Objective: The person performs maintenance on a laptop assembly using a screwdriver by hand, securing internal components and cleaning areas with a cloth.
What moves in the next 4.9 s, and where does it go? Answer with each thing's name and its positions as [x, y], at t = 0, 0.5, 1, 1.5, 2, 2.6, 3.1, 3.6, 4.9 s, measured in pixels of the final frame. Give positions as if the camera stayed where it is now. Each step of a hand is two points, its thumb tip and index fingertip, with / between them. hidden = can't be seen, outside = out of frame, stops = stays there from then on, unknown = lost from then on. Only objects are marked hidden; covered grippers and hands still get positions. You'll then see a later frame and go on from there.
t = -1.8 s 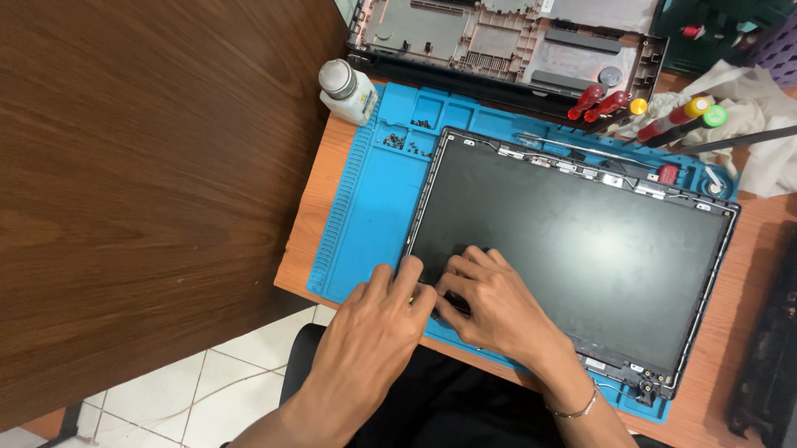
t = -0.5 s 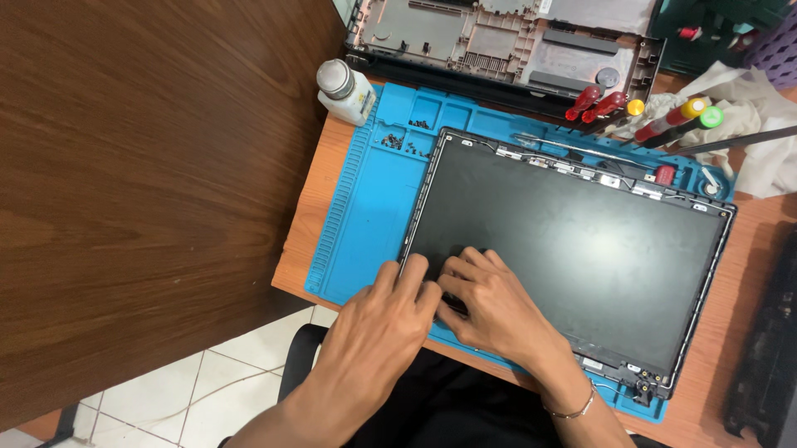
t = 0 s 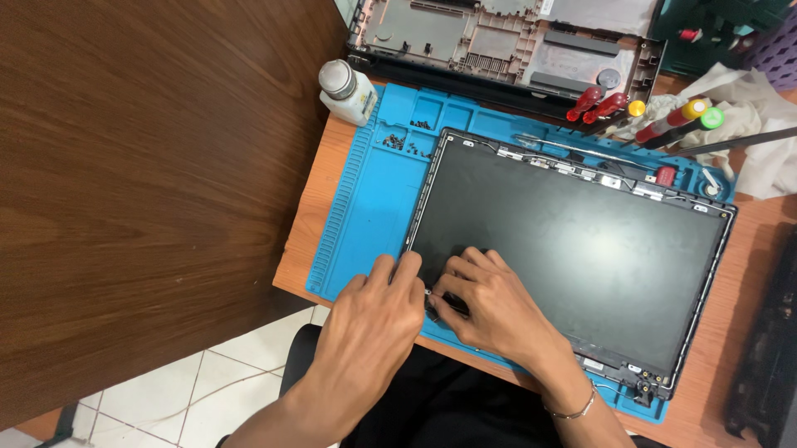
small yellow-green screwdriver: hidden hidden hidden hidden [359, 208] [358, 154] [359, 154] [385, 206] [390, 253]
left hand: [388, 300]/[391, 311] [379, 298]/[382, 308] [392, 294]/[390, 310] [395, 290]/[377, 294] [355, 216]/[344, 219] [359, 157]/[353, 155] [358, 160]/[352, 158] [372, 209]/[363, 210] [379, 258]/[370, 256]
right hand: [437, 303]/[443, 300] [438, 304]/[441, 297] [439, 303]/[443, 298] [440, 299]/[443, 292] [440, 262]/[442, 245] [427, 213]/[429, 187] [432, 209]/[434, 183] [430, 216]/[429, 196] [446, 244]/[441, 234]

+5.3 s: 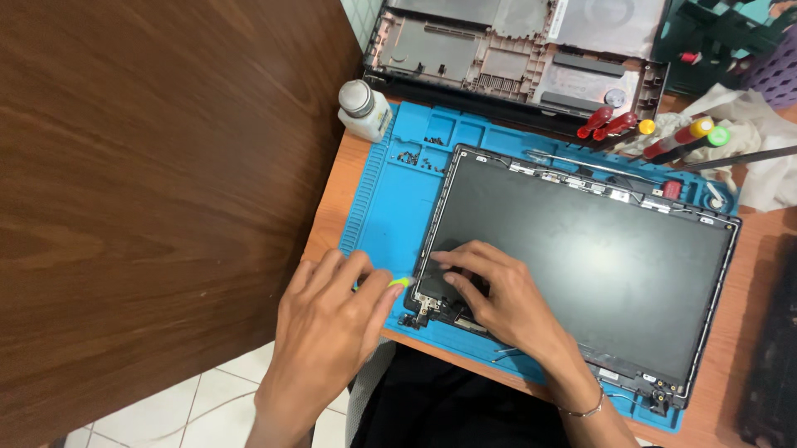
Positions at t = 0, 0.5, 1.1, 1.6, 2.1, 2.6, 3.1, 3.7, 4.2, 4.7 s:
small yellow-green screwdriver: [397, 284] [398, 299] [398, 316] hidden hidden hidden hidden hidden hidden hidden
left hand: [398, 288]/[385, 286] [404, 317]/[383, 327] [376, 345]/[406, 320] [387, 334]/[394, 327] [405, 319]/[384, 331] [411, 327]/[391, 329] [401, 337]/[405, 319] [415, 320]/[391, 316] [418, 321]/[388, 326] [417, 326]/[384, 328]
right hand: [449, 280]/[437, 258] [449, 304]/[437, 297] [442, 327]/[451, 317] [448, 332]/[460, 326] [446, 332]/[458, 324] [445, 332]/[456, 324] stops

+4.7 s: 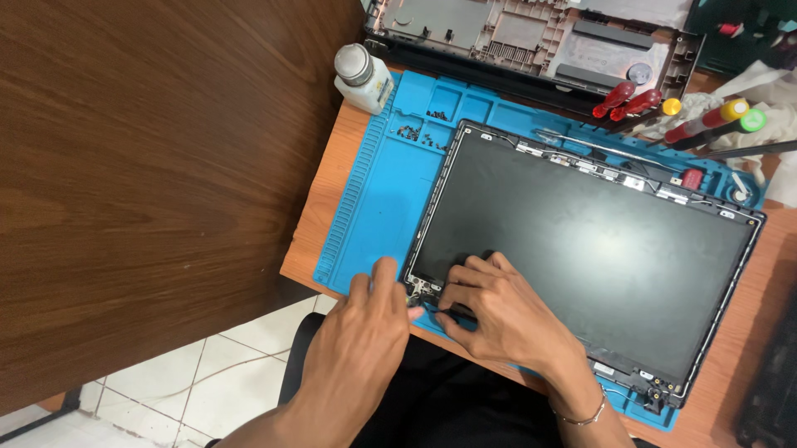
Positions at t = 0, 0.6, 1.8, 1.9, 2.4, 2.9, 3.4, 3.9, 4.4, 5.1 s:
left hand: [415, 316]/[380, 316] [387, 323]/[389, 316] [379, 317]/[378, 314] [385, 316]/[384, 317] [370, 326]/[370, 317] [391, 313]/[388, 310] [396, 316]/[390, 327] [403, 305]/[371, 310] [400, 314]/[399, 312] [402, 309]/[396, 308]

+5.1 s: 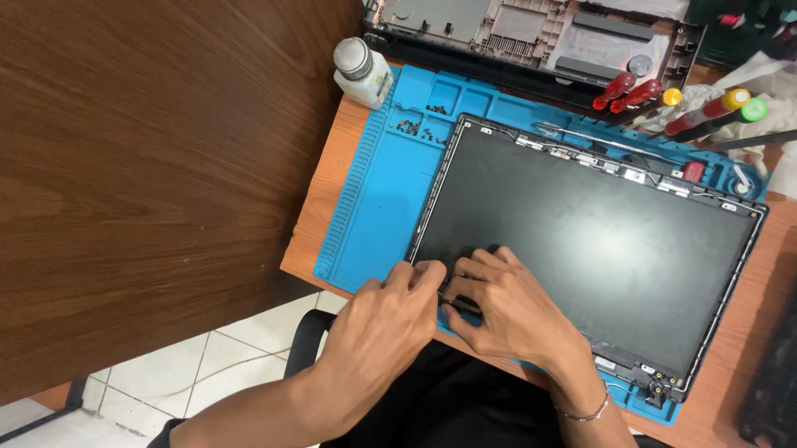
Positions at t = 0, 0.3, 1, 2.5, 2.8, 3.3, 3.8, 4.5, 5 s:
left hand: [403, 301]/[396, 300] [396, 294]/[391, 298] [378, 297]/[377, 298] [376, 313]/[374, 316] [365, 313]/[371, 314] [377, 312]/[378, 317] [372, 309]/[374, 317] [388, 300]/[374, 309] [393, 278]/[372, 281]
right hand: [450, 315]/[456, 302] [448, 316]/[454, 303] [441, 324]/[440, 313] [433, 332]/[428, 315] [433, 329]/[429, 315] [438, 328]/[432, 315] [451, 326]/[459, 316] [461, 317]/[455, 290] [465, 296]/[464, 265]

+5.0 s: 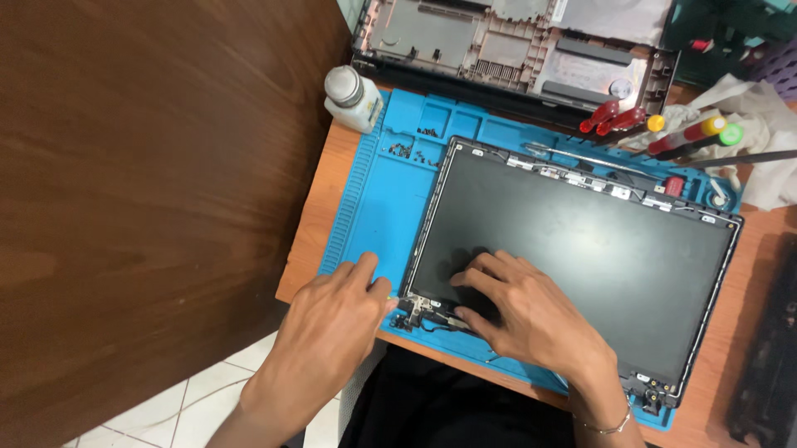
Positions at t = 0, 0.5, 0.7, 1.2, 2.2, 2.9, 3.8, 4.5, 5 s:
small yellow-green screwdriver: [389, 299] [376, 231] [370, 194] [367, 143] [369, 143] [371, 149] [400, 171] [400, 175] [411, 179]
left hand: [391, 303]/[369, 308] [370, 240]/[359, 240] [359, 209]/[349, 209] [363, 152]/[356, 146] [362, 151]/[357, 148] [364, 156]/[359, 153] [386, 173]/[380, 171] [383, 176]/[379, 172] [396, 181]/[389, 178]
right hand: [462, 315]/[459, 283] [457, 261]/[459, 230] [454, 231]/[457, 198] [443, 198]/[446, 163] [451, 198]/[453, 157] [458, 194]/[467, 161] [444, 199]/[446, 173] [454, 194]/[454, 185] [457, 199]/[456, 187]

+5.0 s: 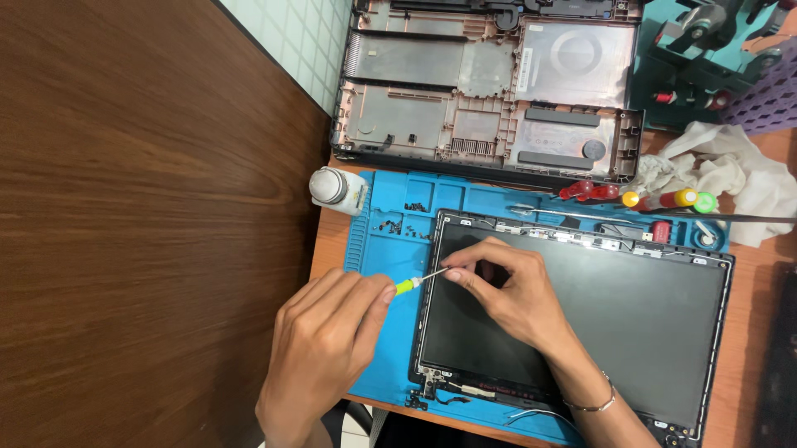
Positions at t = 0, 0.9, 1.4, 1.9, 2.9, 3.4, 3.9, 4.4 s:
small yellow-green screwdriver: [403, 286] [385, 277] [347, 280] [365, 274] [395, 274] [401, 276] [408, 273] [419, 227]
left hand: [389, 292]/[381, 288] [374, 286]/[368, 281] [341, 286]/[336, 287] [352, 281]/[351, 280] [382, 278]/[376, 278] [387, 281]/[382, 278] [400, 284]/[394, 275] [415, 237]/[405, 232]
right hand: [451, 275]/[449, 263] [438, 278]/[439, 268] [404, 248]/[402, 235] [442, 251]/[431, 226] [440, 272]/[444, 256] [451, 270]/[449, 262] [452, 271]/[451, 261] [464, 257]/[469, 228]

